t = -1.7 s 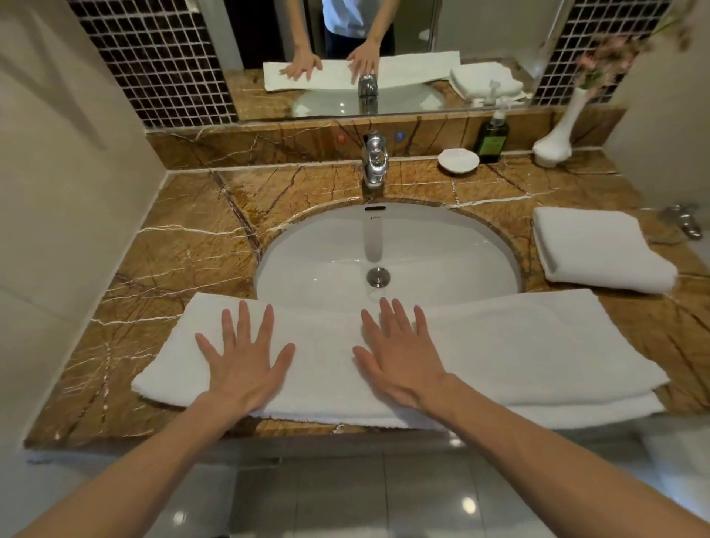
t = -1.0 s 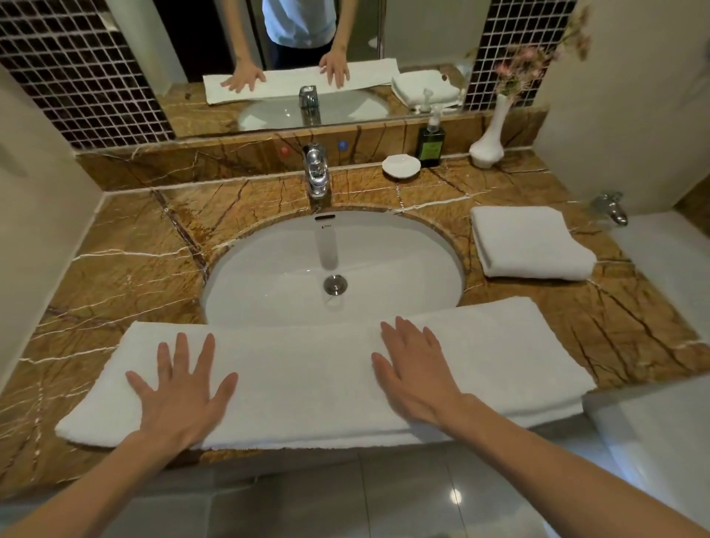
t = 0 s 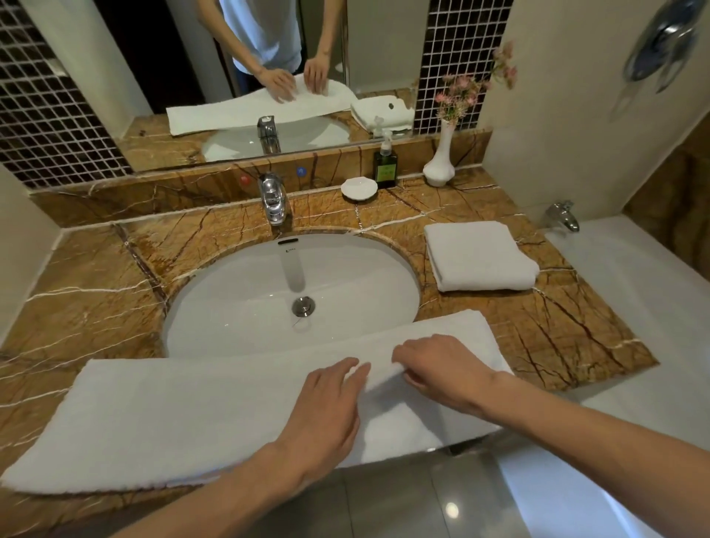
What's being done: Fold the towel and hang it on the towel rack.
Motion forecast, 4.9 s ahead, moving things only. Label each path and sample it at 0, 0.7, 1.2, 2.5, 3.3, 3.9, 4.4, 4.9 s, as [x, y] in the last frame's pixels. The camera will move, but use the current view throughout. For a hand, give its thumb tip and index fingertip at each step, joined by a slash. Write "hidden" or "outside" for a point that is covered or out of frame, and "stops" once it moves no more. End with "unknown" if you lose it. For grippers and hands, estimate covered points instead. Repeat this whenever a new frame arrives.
white towel: [272, 412] [265, 403] [288, 402] [299, 407] [305, 411] [308, 407] [289, 413] [289, 413]
left hand: [356, 410]/[366, 364] [357, 412]/[362, 396] [340, 353]/[329, 330] [319, 377]/[322, 372] [343, 353]/[326, 370] [318, 358]/[309, 334] [216, 377]/[185, 348] [204, 379]/[168, 355]
right hand: [402, 365]/[397, 362] [489, 396]/[454, 380] [478, 404]/[477, 394] [439, 375]/[421, 352] [417, 364]/[419, 336] [440, 356]/[432, 337] [389, 369]/[405, 328] [380, 369]/[396, 328]

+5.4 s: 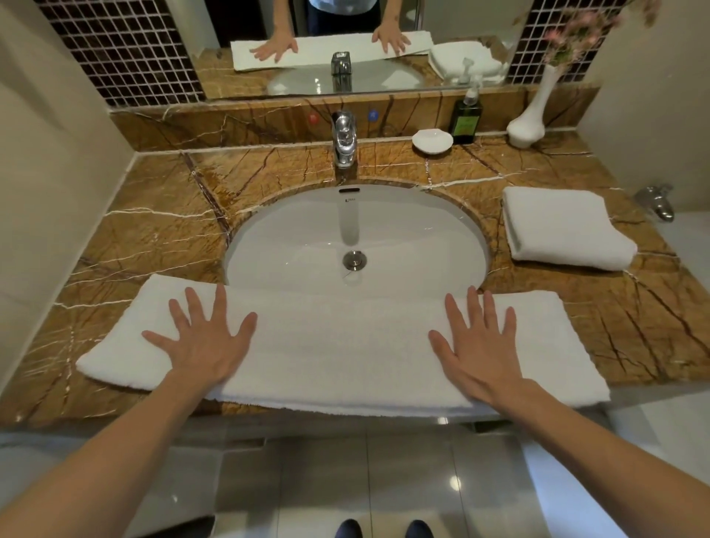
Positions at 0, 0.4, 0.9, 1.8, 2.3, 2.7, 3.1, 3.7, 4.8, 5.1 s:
white towel with embossed border: [564, 226] [564, 226] [564, 226] [572, 225] [642, 211] [580, 202] [572, 183] [500, 156] [413, 231] [380, 238]
left hand: [252, 311]/[217, 285] [323, 275]/[303, 237] [505, 244]/[492, 224] [570, 193]/[570, 194] [606, 207]/[623, 201] [568, 146]/[602, 148] [539, 133]/[558, 133] [448, 179]/[406, 175] [260, 222]/[257, 220] [188, 229]/[209, 226]
right hand: [434, 329]/[450, 292] [452, 297]/[469, 263] [574, 247]/[584, 238] [601, 201]/[603, 205] [600, 162]/[585, 166] [623, 183]/[599, 189] [603, 177]/[617, 174] [572, 144]/[599, 128] [583, 207]/[581, 208] [560, 221]/[547, 211]

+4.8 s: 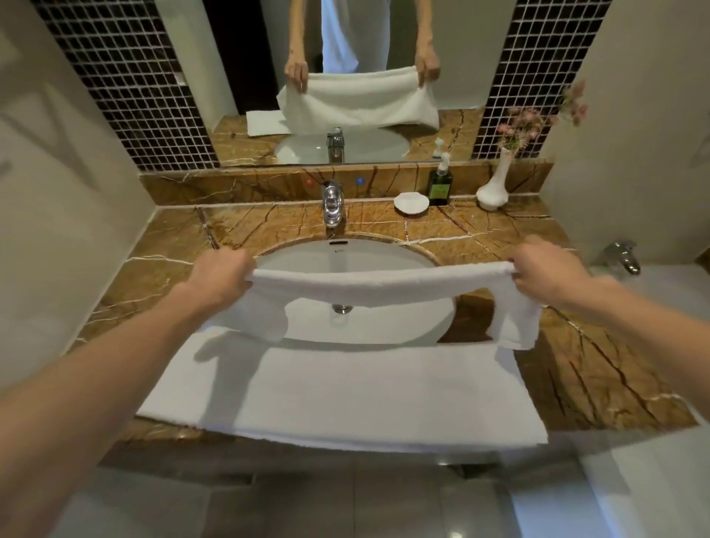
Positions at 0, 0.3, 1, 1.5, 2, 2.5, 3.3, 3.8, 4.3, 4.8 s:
white towel with embossed border: [377, 288] [347, 295] [313, 356] [321, 371] [322, 373] [324, 369] [286, 382] [272, 375] [260, 379] [256, 383]
left hand: [252, 279]/[249, 277] [194, 283]/[210, 282] [173, 338]/[183, 333] [161, 358]/[200, 327] [161, 370]/[199, 331] [161, 377]/[195, 338] [150, 371]/[189, 329] [136, 386]/[163, 341] [86, 404]/[151, 355] [89, 399]/[147, 347]
right hand: [517, 273]/[514, 275] [499, 284]/[487, 275] [472, 359]/[454, 347] [494, 401]/[455, 357] [515, 405]/[475, 362] [491, 412]/[464, 388] [224, 328]/[238, 312] [198, 310]/[225, 326] [198, 320]/[189, 316] [193, 306]/[170, 301]

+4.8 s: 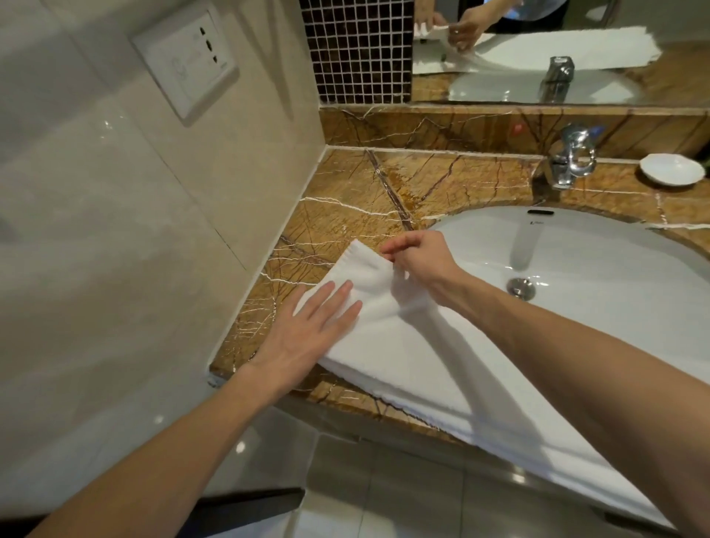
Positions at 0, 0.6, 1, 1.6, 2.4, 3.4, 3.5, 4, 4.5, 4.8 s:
white towel with embossed border: [499, 383] [493, 390] [483, 394] [509, 386] [532, 381] [555, 392] [559, 393] [582, 404] [582, 404] [606, 413]
left hand: [288, 344]/[348, 302] [291, 345]/[363, 317] [295, 347]/[363, 317] [406, 321]/[413, 282] [418, 326]/[407, 282] [424, 330]/[411, 284] [423, 329]/[409, 284] [601, 392]/[601, 339] outside outside
right hand: [399, 264]/[382, 254] [376, 285]/[378, 285] [358, 273]/[356, 269] [442, 276]/[455, 289] [607, 330]/[656, 364] outside outside outside outside outside

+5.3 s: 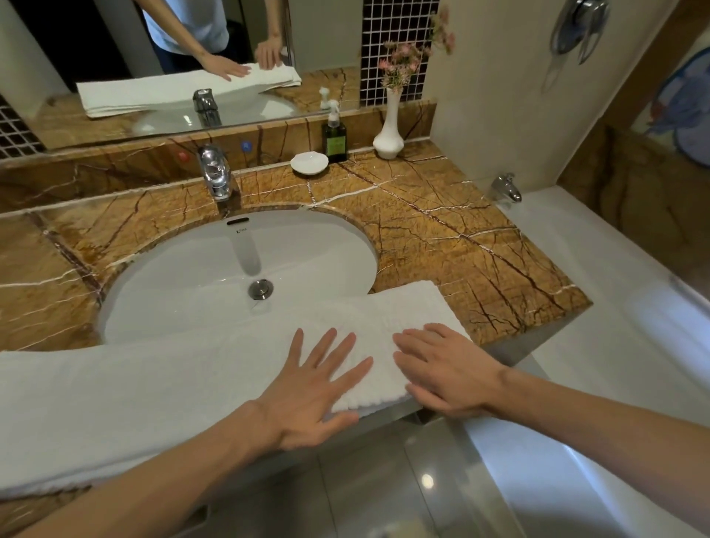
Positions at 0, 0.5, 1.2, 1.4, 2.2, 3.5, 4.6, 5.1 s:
white towel with embossed border: [238, 383] [250, 376] [250, 376] [250, 376] [250, 376] [250, 376] [274, 368] [270, 352]
left hand: [361, 410]/[372, 356] [347, 356]/[342, 311] [359, 362]/[348, 313] [355, 364]/[345, 317] [260, 384]/[243, 348] [259, 391]/[235, 354] [250, 389]/[215, 388] [246, 381]/[239, 400]
right hand: [408, 382]/[410, 362] [363, 330]/[360, 293] [382, 327]/[379, 288] [381, 325]/[378, 288] [300, 344]/[299, 321] [249, 353]/[246, 330] [245, 342]/[248, 339] [259, 327]/[268, 317]

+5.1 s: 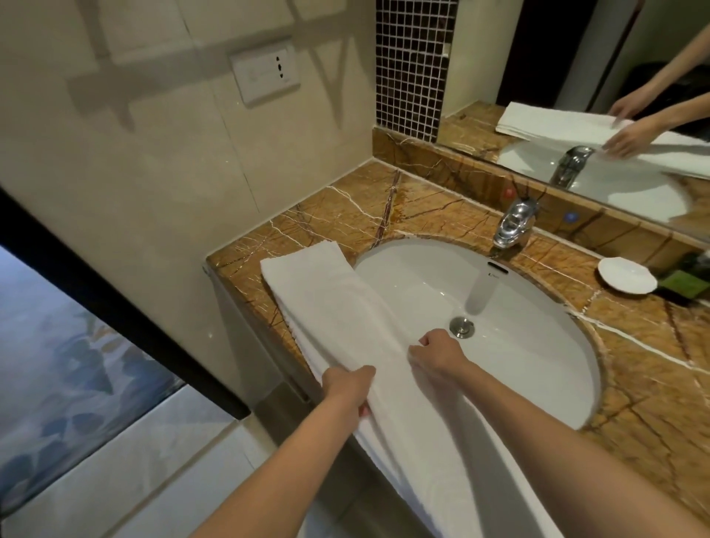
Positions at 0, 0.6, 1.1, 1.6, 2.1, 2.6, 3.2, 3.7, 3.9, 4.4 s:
white towel with embossed border: [396, 377] [391, 366] [384, 306] [349, 193] outside outside outside outside outside outside
left hand: [372, 372]/[359, 376] [364, 367]/[367, 353] [359, 315]/[352, 298] [304, 190]/[299, 177] outside outside outside outside outside outside
right hand: [418, 353]/[427, 355] [416, 346]/[434, 348] [412, 301]/[402, 290] [378, 190]/[358, 198] outside outside outside outside outside outside

